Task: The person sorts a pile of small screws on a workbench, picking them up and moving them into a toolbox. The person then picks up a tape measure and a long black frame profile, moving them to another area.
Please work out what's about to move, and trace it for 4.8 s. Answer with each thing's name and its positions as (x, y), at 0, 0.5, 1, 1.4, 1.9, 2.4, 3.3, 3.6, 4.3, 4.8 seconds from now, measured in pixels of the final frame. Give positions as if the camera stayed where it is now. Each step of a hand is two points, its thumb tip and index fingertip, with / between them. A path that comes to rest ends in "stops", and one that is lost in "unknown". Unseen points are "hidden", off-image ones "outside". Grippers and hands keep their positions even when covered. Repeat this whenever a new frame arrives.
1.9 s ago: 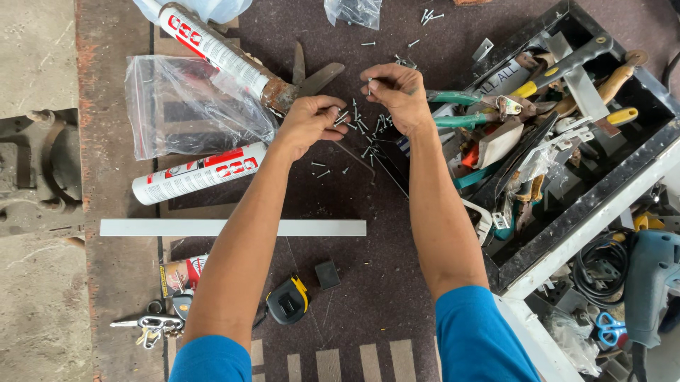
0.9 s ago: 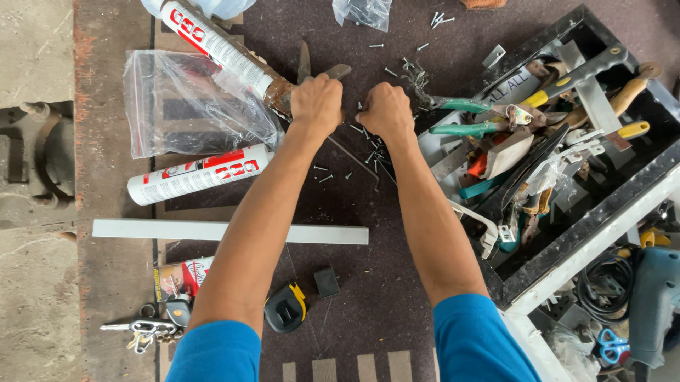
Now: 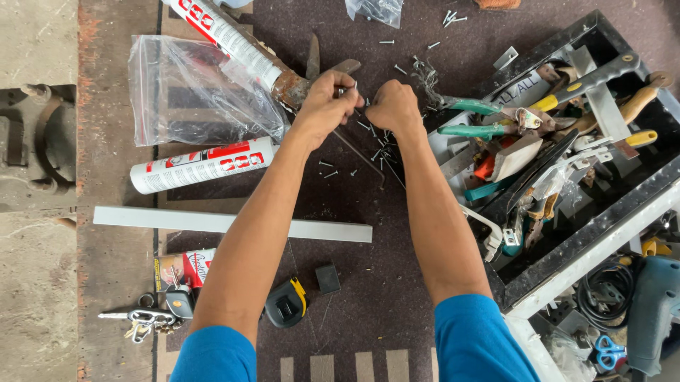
open black and white toolbox: (579, 191) (579, 191) (579, 191) (579, 191) (579, 191) (579, 191) outside outside outside (677, 227)
handful of small silver screws: (348, 93) hidden hidden hidden (520, 82) hidden hidden hidden hidden hidden
left hand: (356, 91)/(355, 83) (380, 100)/(393, 91) (428, 132)/(431, 116) (480, 107)/(481, 100) (518, 76)/(521, 77) (487, 74)/(507, 76) (484, 114)/(490, 102) (473, 120)/(477, 110) (457, 145)/(462, 136) (509, 185)/(521, 173)
right hand: (373, 105)/(376, 105) (424, 28)/(430, 28) (461, 115)/(471, 105) (501, 126)/(510, 112) (615, 39)/(602, 35) (514, 87)/(510, 85) (556, 166)/(570, 146) (548, 199)/(558, 180) (548, 288)/(546, 265) (526, 295)/(525, 273)

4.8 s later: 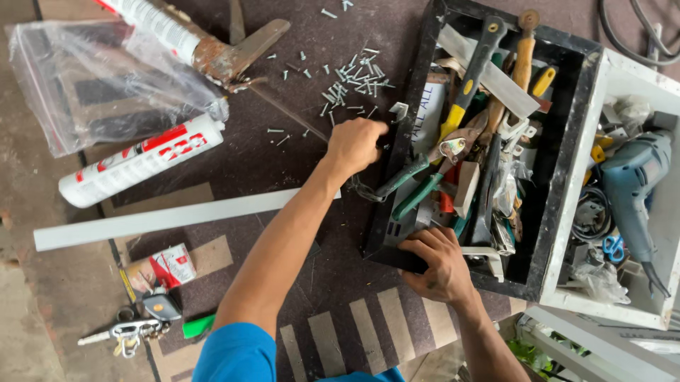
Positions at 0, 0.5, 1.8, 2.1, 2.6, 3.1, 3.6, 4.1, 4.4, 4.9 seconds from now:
open black and white toolbox: (531, 164) (504, 156) stops
handful of small silver screws: hidden hidden hidden hidden hidden hidden hidden (273, 115) (241, 112) (294, 100)
left hand: (377, 148)/(386, 130) (375, 155)/(378, 150) (358, 124)/(360, 121) (304, 75)/(301, 71) (319, 87)/(310, 76) (324, 94)/(326, 82) (293, 134)/(300, 95) (275, 121)/(269, 113) (236, 109)/(232, 103) (262, 116)/(255, 114)
right hand: (409, 271)/(403, 247) (393, 274)/(397, 255) (390, 253)/(412, 244) (370, 252)/(390, 241) (358, 238)/(377, 223) (369, 230)/(386, 216) (360, 258)/(380, 246) (340, 154)/(333, 142) (302, 110)/(309, 99) (297, 95)/(289, 86)

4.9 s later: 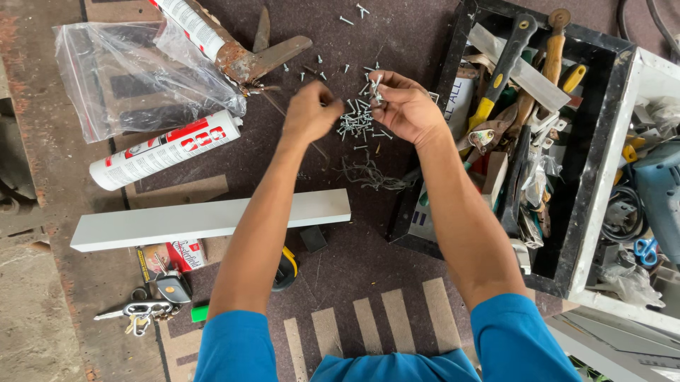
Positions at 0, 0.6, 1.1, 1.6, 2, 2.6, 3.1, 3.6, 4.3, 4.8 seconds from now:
handful of small silver screws: (376, 91) (371, 92) (390, 101) (369, 93) (352, 86) (381, 78) (382, 59) (384, 40) (363, 62) (336, 109)
left hand: (339, 105)/(331, 104) (344, 113)/(330, 97) (307, 69)/(318, 70) (334, 111)/(324, 99) (331, 106)/(328, 96) (336, 105)/(334, 98) (329, 60)/(333, 61) (368, 80)/(357, 72) (311, 65)/(314, 58) (273, 83)/(286, 79)
right hand: (379, 87)/(374, 78) (402, 56)/(361, 59) (385, 66)/(379, 76) (349, 107)/(355, 98) (350, 91)/(350, 91) (386, 61)/(383, 57) (362, 61)/(361, 57) (391, 22)/(387, 25) (362, 46)/(355, 49) (342, 84)/(332, 90)

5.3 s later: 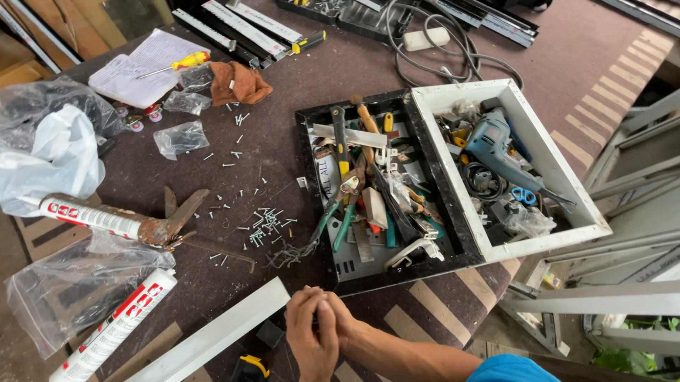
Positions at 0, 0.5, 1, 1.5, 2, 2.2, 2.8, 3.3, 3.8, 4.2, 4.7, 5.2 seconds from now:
handful of small silver screws: (347, 262) (420, 281) (504, 211) (504, 212) hidden hidden hidden hidden hidden hidden hidden hidden
bunch of small silver screws: (266, 224) (266, 224) (266, 224) (266, 224) (266, 224) (266, 224) (266, 224) (266, 224) (266, 229) (249, 226) (251, 245) (256, 248)
left hand: (323, 303)/(323, 296) (274, 356)/(282, 353) (319, 333)/(318, 334) (290, 322)/(289, 319) (233, 242)/(225, 231) (229, 243)/(225, 231) (256, 241)/(253, 232) (269, 236)/(267, 219) (261, 241)/(257, 229) (258, 231)/(252, 228) (257, 247)/(251, 239) (263, 249)/(256, 250)
right hand: (306, 283)/(302, 299) (416, 254)/(414, 268) (495, 221)/(498, 212) (492, 214)/(494, 202) (466, 217)/(476, 202) (472, 219)/(481, 207) (494, 228)/(502, 220) (486, 227)/(495, 218) (481, 228)/(490, 216) stops

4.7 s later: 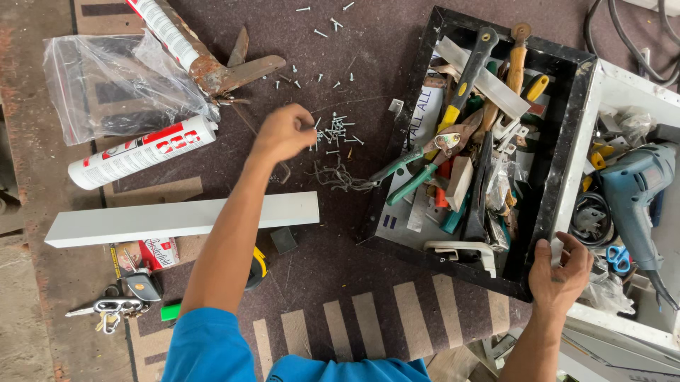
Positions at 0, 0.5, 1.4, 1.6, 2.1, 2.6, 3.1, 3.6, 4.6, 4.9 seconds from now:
bunch of small silver screws: (312, 132) (314, 136) (315, 139) (315, 138) hidden hidden hidden (267, 133) (315, 139) (320, 140)
left hand: (311, 134)/(308, 122) (314, 138)/(306, 135) (317, 151)/(307, 150) (315, 145)/(310, 147) (252, 94)/(254, 100) (255, 145)/(252, 132) (263, 148)/(261, 140) (266, 115)/(271, 116) (312, 142)/(305, 141) (321, 142)/(315, 142)
right hand: (543, 241)/(559, 238) (541, 242)/(559, 237) (540, 241)/(557, 237) (539, 241)/(555, 236) (541, 247)/(558, 245) (539, 250)/(555, 248) (536, 248)/(553, 243) (531, 250)/(548, 245) (553, 251)/(569, 249) (404, 171)/(409, 158)

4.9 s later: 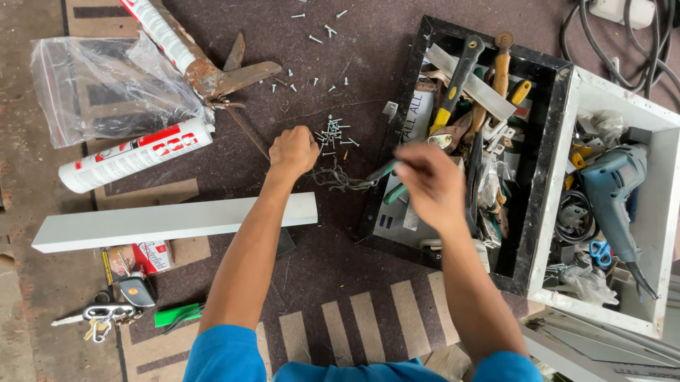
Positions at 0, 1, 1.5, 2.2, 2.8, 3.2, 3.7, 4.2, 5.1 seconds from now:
bunch of small silver screws: (316, 140) (327, 148) (311, 126) (310, 142) (317, 135) (318, 129) (337, 119) (326, 123) (302, 131)
left hand: (315, 143)/(309, 144) (320, 152)/(315, 144) (322, 131)/(319, 128) (328, 143)/(322, 145) (328, 137)/(326, 139) (331, 126)/(325, 129) (343, 132)/(334, 122) (327, 131)/(329, 128) (314, 117)/(321, 114)
right hand: (399, 168)/(404, 156) (357, 118)/(357, 110) (352, 121)/(352, 117) (348, 128)/(348, 124) (352, 141)/(357, 131) (354, 145)/(355, 141) (353, 109)/(358, 120) (350, 143)/(352, 134) (344, 114)/(349, 115)

